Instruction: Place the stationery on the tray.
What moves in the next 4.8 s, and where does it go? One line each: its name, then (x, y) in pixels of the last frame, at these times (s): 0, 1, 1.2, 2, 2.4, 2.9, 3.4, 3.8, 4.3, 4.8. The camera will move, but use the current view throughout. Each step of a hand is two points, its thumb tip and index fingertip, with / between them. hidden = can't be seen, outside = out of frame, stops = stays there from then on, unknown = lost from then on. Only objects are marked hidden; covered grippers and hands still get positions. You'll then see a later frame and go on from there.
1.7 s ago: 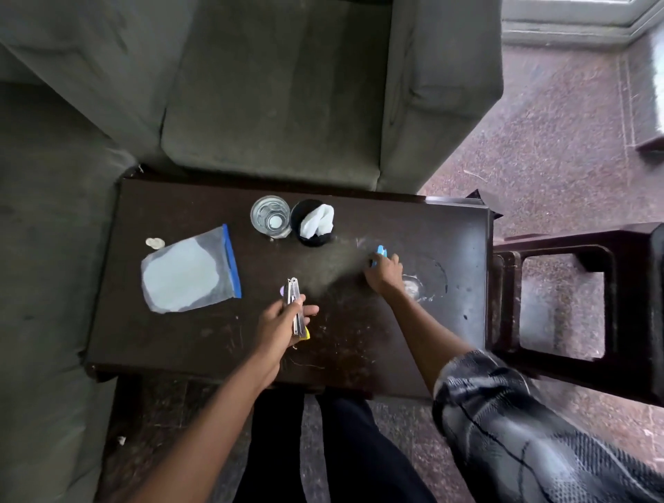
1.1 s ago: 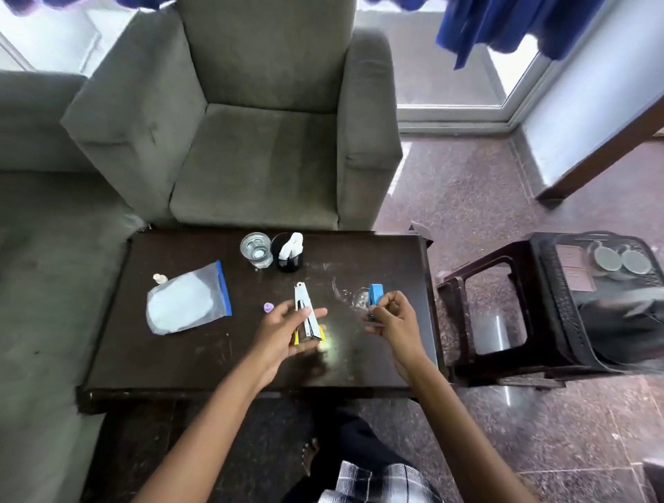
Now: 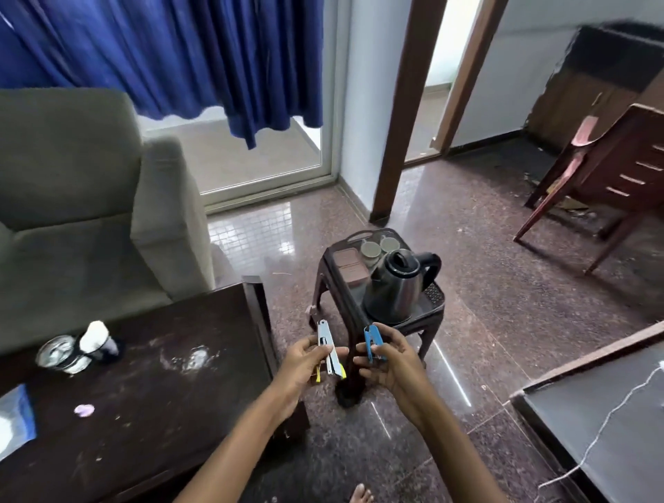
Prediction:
white and yellow stapler: (329, 349) (356, 243) (361, 237) (396, 263) (393, 276) (389, 273) (379, 275) (380, 276) (381, 273) (380, 250)
small blue stapler: (372, 342) (416, 225) (410, 220) (416, 244) (408, 258) (398, 262) (380, 265) stops
left hand: (332, 345)/(333, 342) (359, 234)/(359, 229) (371, 235)/(366, 226) (397, 259)/(393, 256) (387, 271)/(388, 272) (385, 267)/(385, 275) (359, 276)/(365, 273) (366, 280)/(365, 281) (366, 277)/(365, 279) (348, 260)/(345, 262)
right hand: (371, 351)/(367, 328) (413, 232)/(412, 220) (409, 225)/(406, 216) (415, 252)/(412, 246) (408, 264)/(403, 265) (400, 269)/(404, 262) (386, 272)/(386, 266) (395, 271)/(389, 269) (395, 270)/(391, 269) (372, 243)/(367, 243)

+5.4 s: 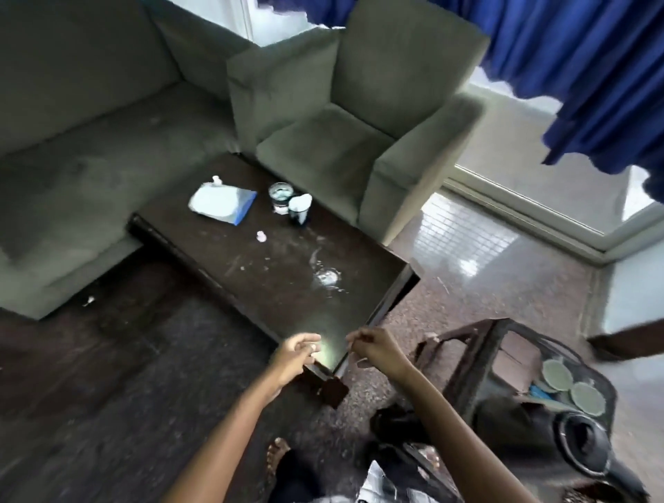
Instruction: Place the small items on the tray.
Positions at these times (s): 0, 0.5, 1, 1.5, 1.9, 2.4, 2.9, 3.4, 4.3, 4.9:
small purple bottle: (260, 236) (260, 236) (260, 236) (260, 236) (222, 222) (144, 164) (126, 162) (153, 141) (238, 272) (398, 368)
small cream bottle: (217, 180) (217, 180) (217, 180) (217, 180) (217, 180) (217, 180) (211, 176) (177, 150) (227, 299) (406, 422)
left hand: (315, 348)/(323, 341) (189, 307)/(199, 301) (133, 215)/(144, 216) (144, 187)/(153, 186) (136, 182)/(147, 183) (136, 153)/(136, 154) (122, 151)/(120, 148) (143, 127)/(143, 125) (224, 259)/(223, 264) (398, 358)/(397, 362)
right hand: (355, 349)/(348, 345) (235, 302)/(226, 301) (204, 231)/(195, 227) (238, 224)/(248, 225) (213, 210)/(215, 212) (152, 152)/(150, 152) (207, 169)/(210, 173) (168, 148)/(169, 137) (221, 298)/(223, 289) (406, 424)/(418, 422)

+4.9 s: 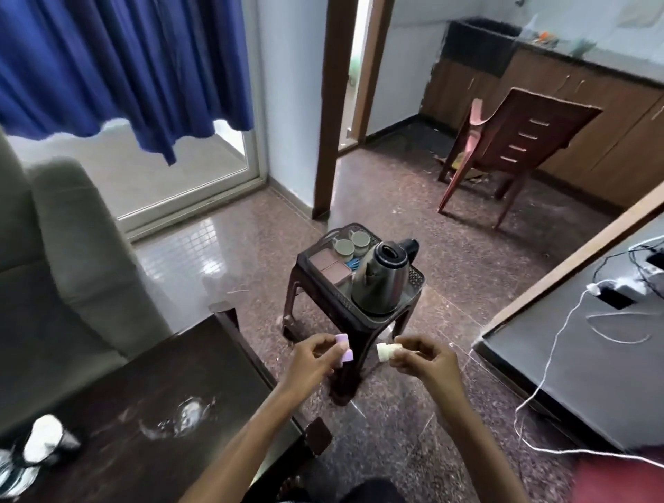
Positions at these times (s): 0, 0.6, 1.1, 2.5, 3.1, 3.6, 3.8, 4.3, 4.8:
small purple bottle: (343, 347) (399, 266) (379, 249) (343, 242) (359, 243) (365, 246) (367, 247) (372, 250) (372, 250)
small cream bottle: (389, 353) (439, 249) (414, 222) (365, 257) stops
left hand: (344, 342)/(347, 344) (410, 250)/(413, 252) (388, 230)/(386, 230) (355, 221)/(351, 221) (369, 222)/(361, 219) (359, 242)/(362, 234) (356, 246)/(359, 239) (357, 239)/(358, 233) (337, 271)/(338, 265)
right hand: (392, 352)/(393, 343) (444, 254)/(446, 243) (418, 223)/(418, 217) (369, 253)/(365, 250) (368, 226)/(369, 220) (373, 244)/(371, 246) (372, 244)/(366, 247) (375, 245)/(372, 247) (347, 263)/(342, 267)

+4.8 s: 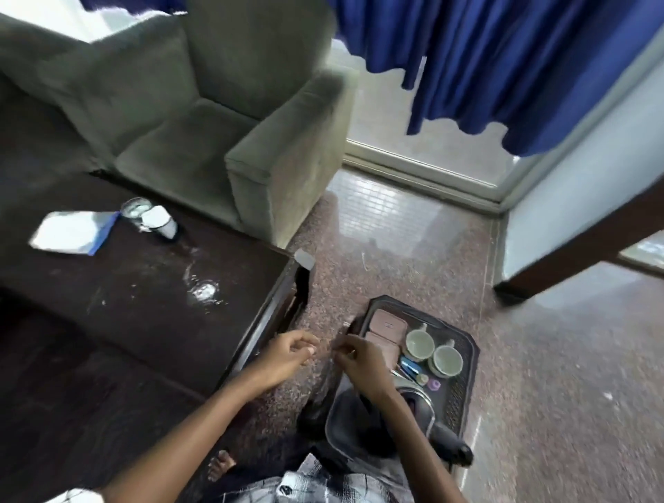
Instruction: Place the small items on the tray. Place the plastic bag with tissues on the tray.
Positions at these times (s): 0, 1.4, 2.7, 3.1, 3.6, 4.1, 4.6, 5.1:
zip bag with white tissues: (73, 232) (73, 232) (43, 205) outside outside outside outside outside
left hand: (313, 348)/(321, 345) outside outside outside outside outside outside outside
right hand: (336, 355)/(329, 351) outside (33, 212)/(23, 201) outside outside outside outside outside

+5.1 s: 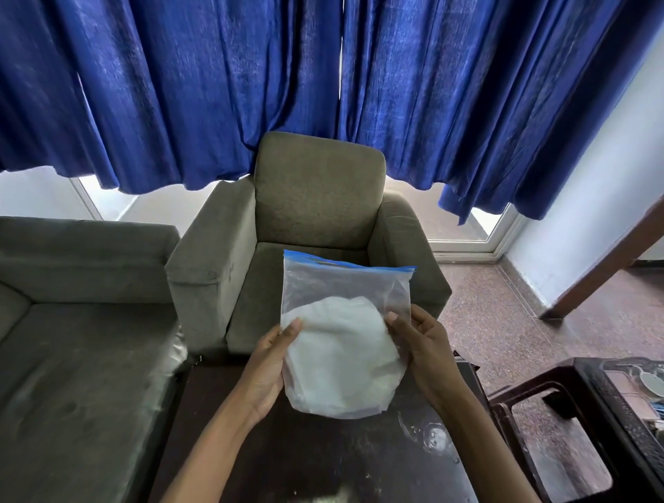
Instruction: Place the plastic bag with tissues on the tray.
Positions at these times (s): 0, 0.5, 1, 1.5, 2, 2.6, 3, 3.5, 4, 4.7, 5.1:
zip bag with white tissues: (343, 337) (345, 339) (342, 340) (340, 359) (338, 350) (377, 367) (605, 487) outside outside outside outside
left hand: (308, 315)/(319, 315) (299, 319)/(280, 318) (302, 346)/(305, 313) (304, 325)/(297, 327) (313, 351)/(319, 323) (379, 407)/(338, 349) (523, 432)/(532, 449) outside outside outside outside
right hand: (383, 316)/(379, 311) (385, 317)/(411, 315) (388, 340)/(383, 309) (392, 314)/(387, 327) (401, 309)/(399, 318) (425, 374)/(408, 378) (603, 450)/(581, 443) outside outside outside outside

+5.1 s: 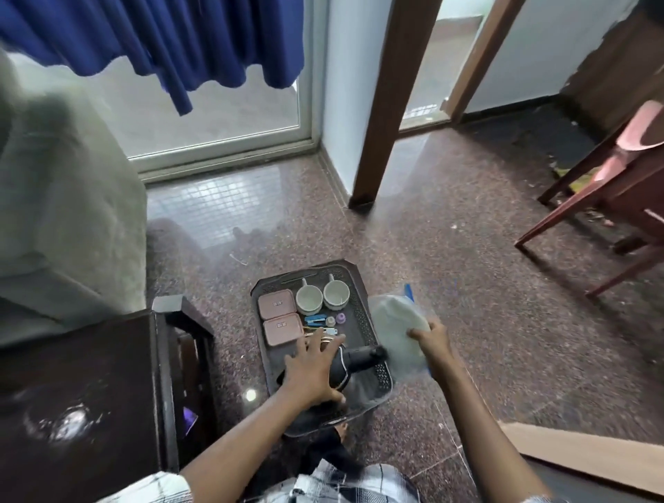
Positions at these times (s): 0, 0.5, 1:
zip bag with white tissues: (398, 334) (370, 333) (368, 335)
right hand: (407, 334)/(408, 328) (380, 341)/(376, 334) (381, 332)/(384, 343)

